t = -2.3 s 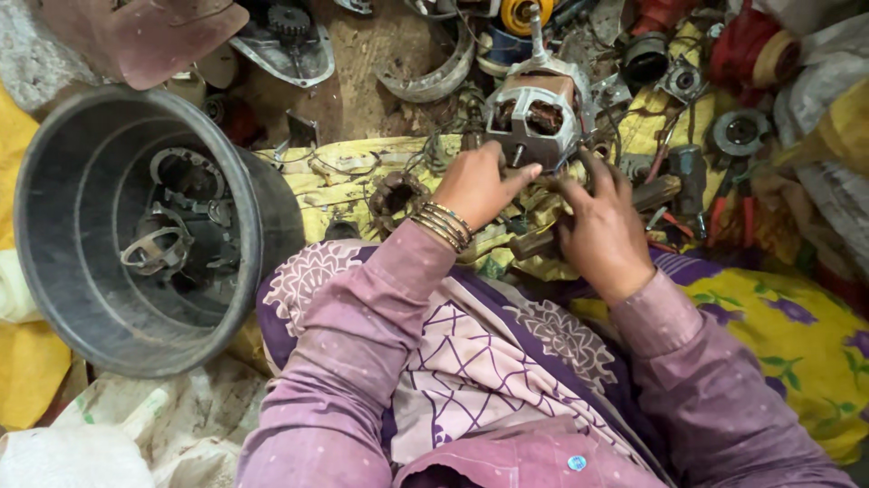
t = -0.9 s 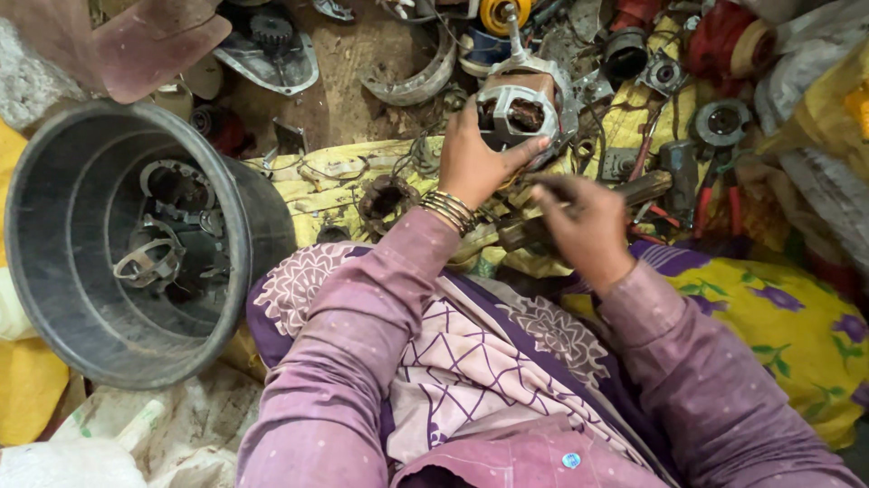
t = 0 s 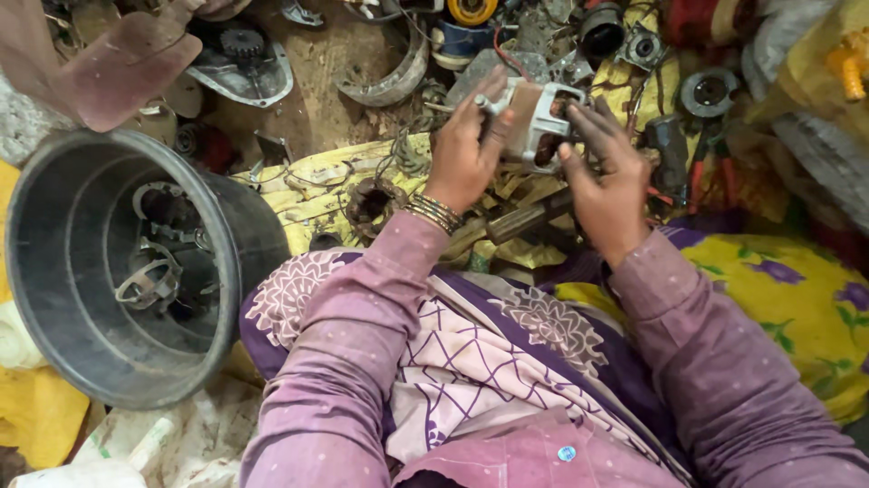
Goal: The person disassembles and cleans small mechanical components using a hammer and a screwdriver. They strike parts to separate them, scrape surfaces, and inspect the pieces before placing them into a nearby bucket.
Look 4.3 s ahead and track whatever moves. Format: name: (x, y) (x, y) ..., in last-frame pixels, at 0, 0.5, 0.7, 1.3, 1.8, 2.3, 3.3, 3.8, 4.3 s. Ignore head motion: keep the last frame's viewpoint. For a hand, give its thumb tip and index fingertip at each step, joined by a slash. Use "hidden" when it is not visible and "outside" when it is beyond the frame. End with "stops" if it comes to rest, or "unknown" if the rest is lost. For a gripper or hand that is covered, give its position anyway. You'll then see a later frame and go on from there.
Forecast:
electric motor with metal frame: (532, 122) (506, 95) (486, 100) (468, 107) (463, 116) (450, 125) (492, 116) (492, 113) (498, 105)
wooden-handled hammer: (559, 205) (559, 205) (559, 205) (559, 205) (559, 205) (559, 205) (631, 265) (518, 370) (518, 370)
left hand: (509, 115)/(499, 68) (452, 71)/(459, 75) (415, 68)/(442, 68) (390, 71)/(434, 67) (384, 71)/(424, 88) (367, 64)/(395, 108) (425, 52)/(440, 86) (428, 51)/(450, 82) (412, 46)/(443, 74)
right hand: (564, 148)/(571, 107) (553, 150)/(563, 112) (520, 181)/(520, 141) (505, 208)/(502, 170) (548, 166)/(554, 126) (686, 106)/(686, 99) (845, 331)/(763, 275) (564, 184)/(580, 155) (586, 139)/(607, 115)

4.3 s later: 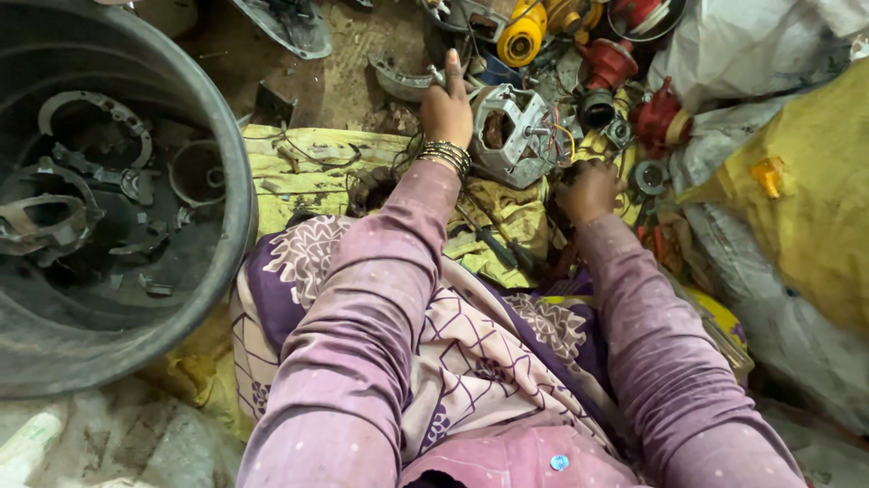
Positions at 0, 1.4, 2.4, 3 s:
long red screwdriver: (692, 170) (692, 170) (590, 226) (674, 208)
left hand: (455, 56)/(461, 92) (454, 58)/(464, 97) (453, 57)/(464, 97) (473, 67)/(470, 101)
right hand: (558, 186)/(576, 170) (573, 151)/(579, 138) (574, 244)/(599, 241) (673, 268)/(656, 237)

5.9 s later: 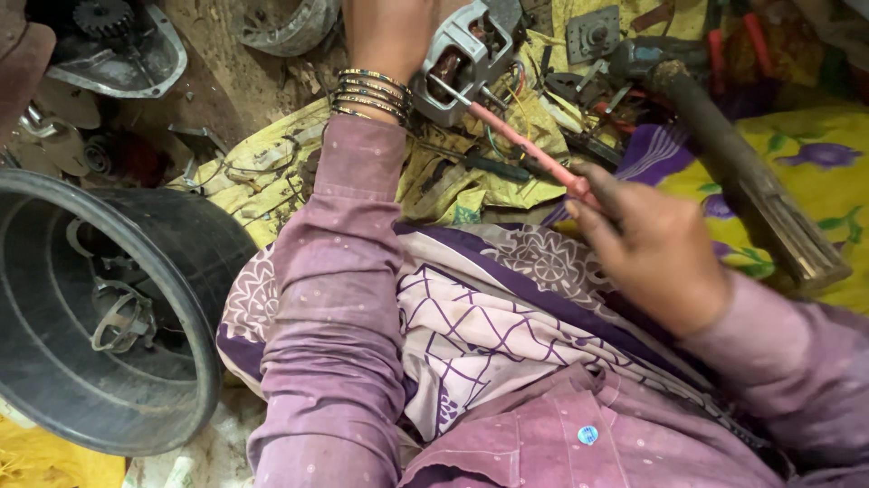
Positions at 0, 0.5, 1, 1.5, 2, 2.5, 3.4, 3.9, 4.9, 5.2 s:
long red screwdriver: (536, 155) (550, 153) (554, 161) (561, 159) (562, 166) (556, 167) (551, 171) (547, 138) (567, 136) (551, 133)
right hand: (575, 205)/(580, 162) (589, 189)/(573, 176) (612, 179)/(589, 188) (626, 179)/(607, 156) (626, 187)/(594, 170) (605, 209)/(595, 179) (598, 198)/(586, 197) (572, 158)/(591, 146) (568, 116)/(551, 128) (566, 158)/(545, 117)

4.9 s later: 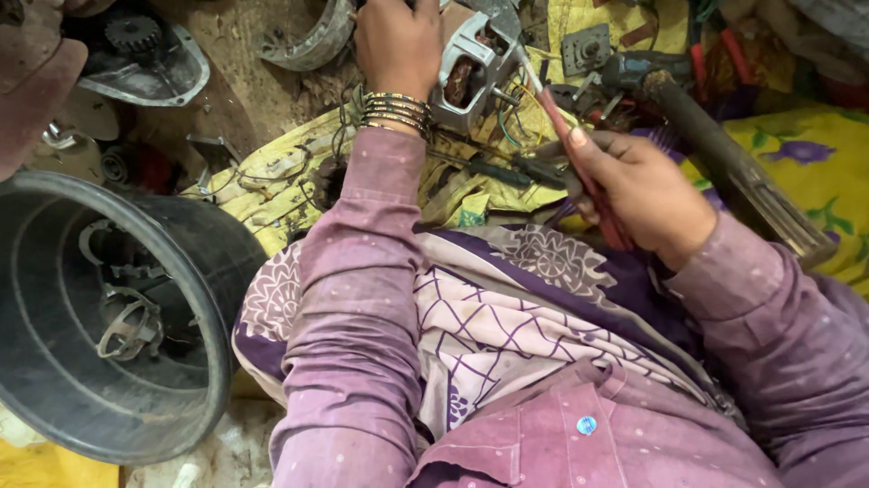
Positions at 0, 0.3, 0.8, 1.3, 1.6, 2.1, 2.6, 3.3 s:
long red screwdriver: (570, 146) (556, 142) (543, 183) (547, 177) (546, 178) (545, 175) (545, 178) (553, 155)
right hand: (571, 127)/(554, 138) (571, 166)/(549, 128) (591, 246)/(589, 200) (584, 233)/(583, 185) (582, 234)/(582, 185) (583, 231)/(583, 182) (588, 211)/(573, 219) (597, 191)/(609, 162)

